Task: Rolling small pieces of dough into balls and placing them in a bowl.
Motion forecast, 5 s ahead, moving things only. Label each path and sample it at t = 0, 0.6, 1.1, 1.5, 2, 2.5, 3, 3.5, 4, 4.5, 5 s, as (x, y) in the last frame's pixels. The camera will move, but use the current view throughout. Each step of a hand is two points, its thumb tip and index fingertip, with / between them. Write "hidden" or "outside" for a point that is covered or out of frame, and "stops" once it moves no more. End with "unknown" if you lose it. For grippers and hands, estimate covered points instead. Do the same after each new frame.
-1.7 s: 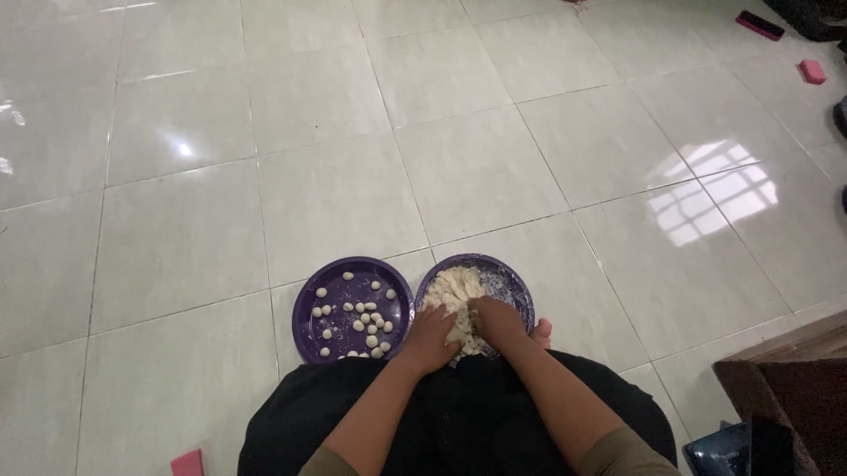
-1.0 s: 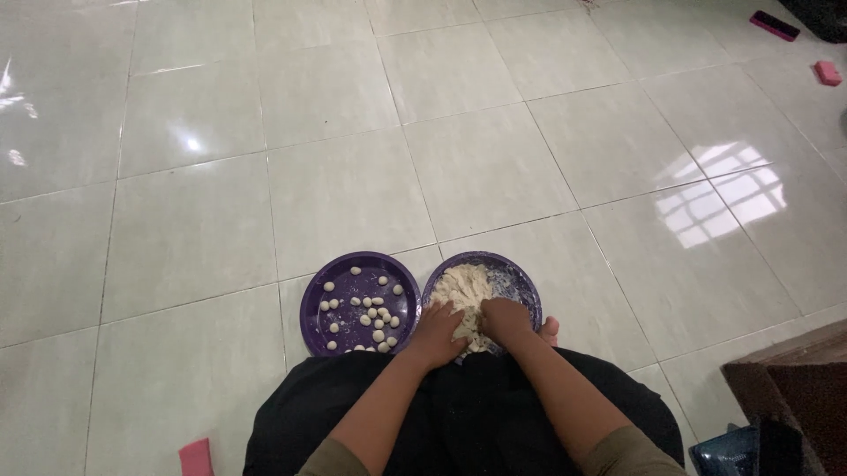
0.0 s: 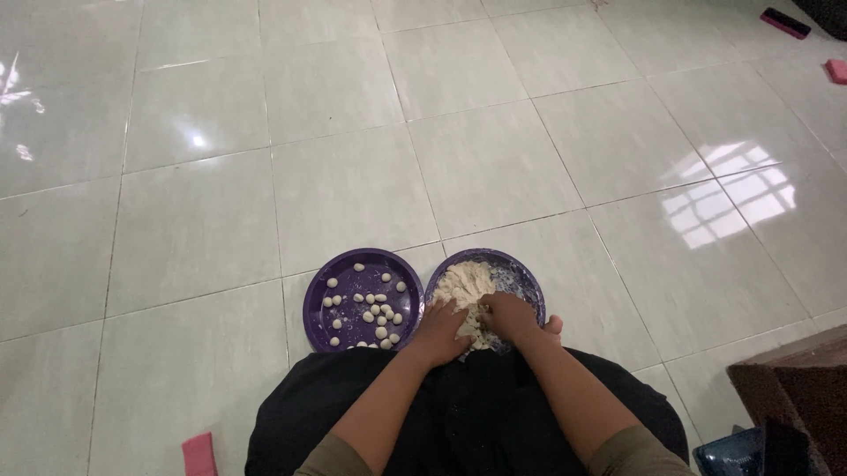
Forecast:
large lump of dough: (466, 295) (465, 297) (471, 295) (474, 295) (478, 295) (479, 294) (479, 294) (482, 305) stops
left hand: (472, 339)/(465, 312) (472, 341)/(465, 313) (473, 339)/(467, 312) (476, 340)/(467, 312) (476, 339)/(467, 312) (472, 338)/(468, 311) (473, 337)/(468, 308) (467, 302)/(458, 286) (466, 308)/(461, 298) (462, 302)/(462, 302) (459, 305)/(464, 302)
right hand: (484, 313)/(485, 307) (485, 313)/(489, 314) (493, 310)/(500, 315) (492, 311)/(494, 309) (494, 312)/(497, 315) (497, 312)/(499, 313) (497, 304)/(496, 301) (479, 306)/(474, 292) (473, 305)/(471, 290) (476, 300)/(476, 289) (483, 293)/(480, 284)

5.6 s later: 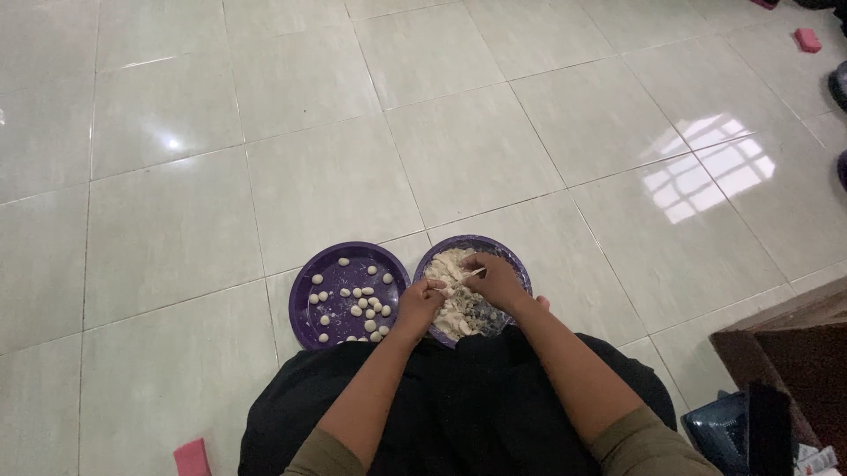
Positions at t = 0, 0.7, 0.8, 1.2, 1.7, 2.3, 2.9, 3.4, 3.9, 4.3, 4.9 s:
small piece of dough: (447, 286) (454, 286) (452, 285) (450, 282) (445, 281) (448, 280) (450, 286) (444, 286) (446, 276) (442, 285) (441, 318)
left hand: (441, 297)/(445, 287) (451, 297)/(448, 287) (452, 296)/(448, 286) (451, 288)/(446, 284) (444, 283)/(439, 279) (446, 284)/(442, 279) (448, 287)/(441, 281) (443, 284)/(437, 280) (448, 285)/(441, 273) (448, 289)/(444, 278) (433, 319)/(442, 321)
right hand: (468, 280)/(465, 265) (458, 286)/(458, 272) (459, 286)/(458, 275) (454, 288)/(454, 282) (450, 288)/(452, 277) (454, 284)/(453, 276) (447, 291)/(451, 278) (445, 292)/(447, 282) (449, 286)/(453, 285) (452, 298)/(451, 294) (438, 329)/(447, 323)

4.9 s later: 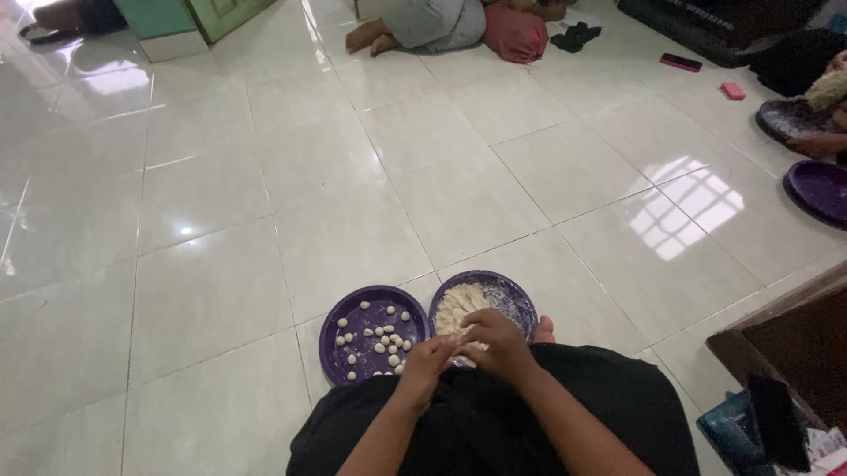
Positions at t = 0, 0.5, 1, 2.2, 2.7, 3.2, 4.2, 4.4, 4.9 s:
small piece of dough: (462, 344) (448, 360) (445, 359) stops
left hand: (454, 345)/(463, 348) (438, 363)/(441, 368) (434, 356)/(433, 364) (436, 357)/(435, 359) (437, 357)/(432, 361) (435, 357)/(434, 358) (439, 354)/(443, 358) (437, 353)/(441, 359) (434, 351)/(430, 362)
right hand: (460, 353)/(467, 346) (453, 364)/(449, 353) (448, 362)/(445, 357) (442, 362)/(443, 356) (448, 359)/(450, 356) (447, 363)/(449, 361) (444, 359)/(443, 355) stops

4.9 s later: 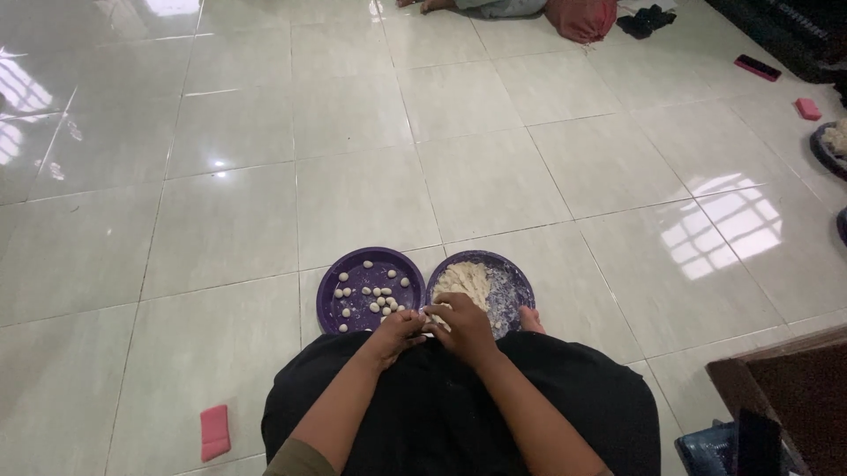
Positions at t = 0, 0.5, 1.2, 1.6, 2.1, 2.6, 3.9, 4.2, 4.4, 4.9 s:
small piece of dough: (433, 319) (430, 320) (431, 320) (441, 333) (456, 351) hidden outside outside hidden hidden
left hand: (425, 314)/(420, 324) (430, 318)/(433, 320) (424, 309)/(430, 313) (397, 298)/(405, 292) (438, 320)/(437, 300) (532, 396)/(498, 329) outside/(382, 386) outside/(385, 415) outside/(437, 437) outside/(376, 401)
right hand: (427, 326)/(430, 314) (434, 323)/(431, 316) (433, 322)/(434, 318) (422, 347)/(413, 329) (472, 321)/(457, 293) (523, 392)/(522, 313) outside/(450, 435) outside/(466, 460) outside/(494, 440) outside/(452, 463)

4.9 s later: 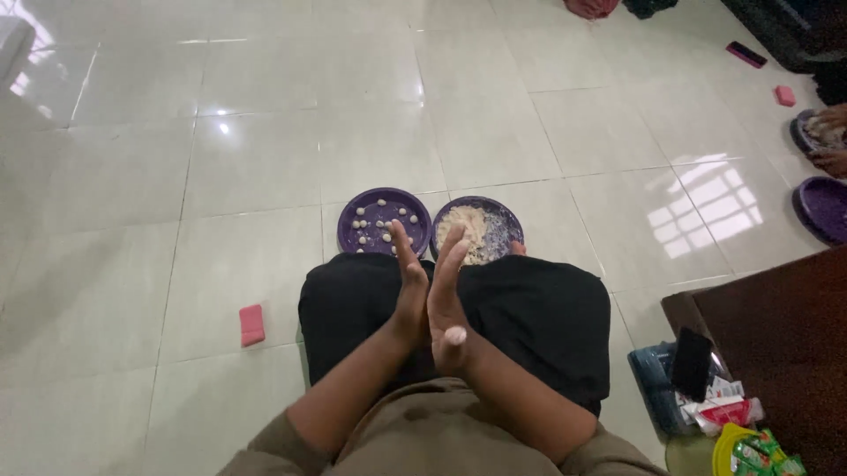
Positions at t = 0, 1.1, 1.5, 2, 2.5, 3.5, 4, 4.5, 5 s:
left hand: (412, 285)/(402, 234) (421, 291)/(422, 243) (435, 289)/(427, 255) (431, 265)/(428, 215) (399, 236)/(408, 190) (365, 235)/(374, 235) (368, 228)/(369, 228) (377, 228)/(373, 224) (466, 236)/(462, 215)
right hand: (463, 322)/(457, 237) (456, 302)/(465, 233) (465, 296)/(475, 227) (447, 307)/(446, 239) (408, 225)/(430, 183) (380, 213)/(375, 208) (380, 218)/(378, 217) (431, 218)/(430, 203) (473, 236)/(480, 219)

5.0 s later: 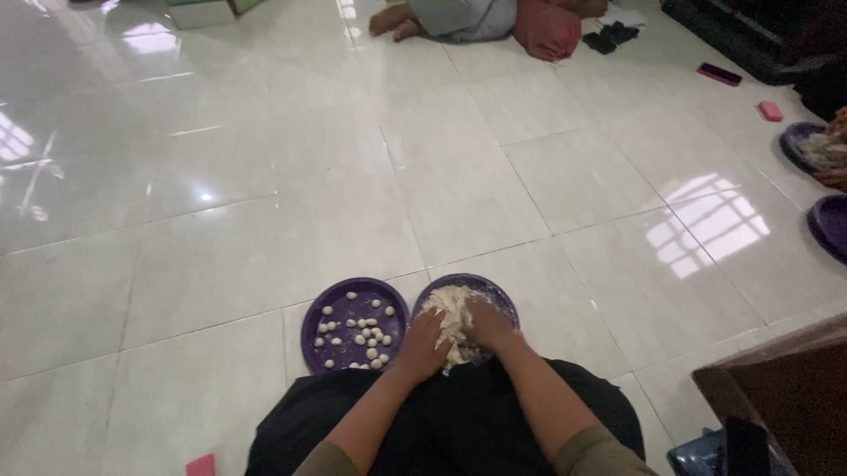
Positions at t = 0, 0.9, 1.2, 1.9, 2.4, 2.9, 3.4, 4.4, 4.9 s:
left hand: (449, 341)/(442, 313) (449, 353)/(447, 328) (449, 354)/(448, 329) (452, 352)/(450, 331) (451, 351)/(449, 330) (453, 349)/(450, 330) (451, 349)/(450, 327) (446, 344)/(438, 313) (445, 343)/(437, 309)
right hand: (461, 327)/(466, 302) (461, 337)/(459, 324) (462, 340)/(461, 326) (467, 335)/(462, 305) (466, 343)/(463, 323) (464, 335)/(453, 319) (462, 331)/(449, 312) (446, 333)/(445, 318) (452, 337)/(450, 322)

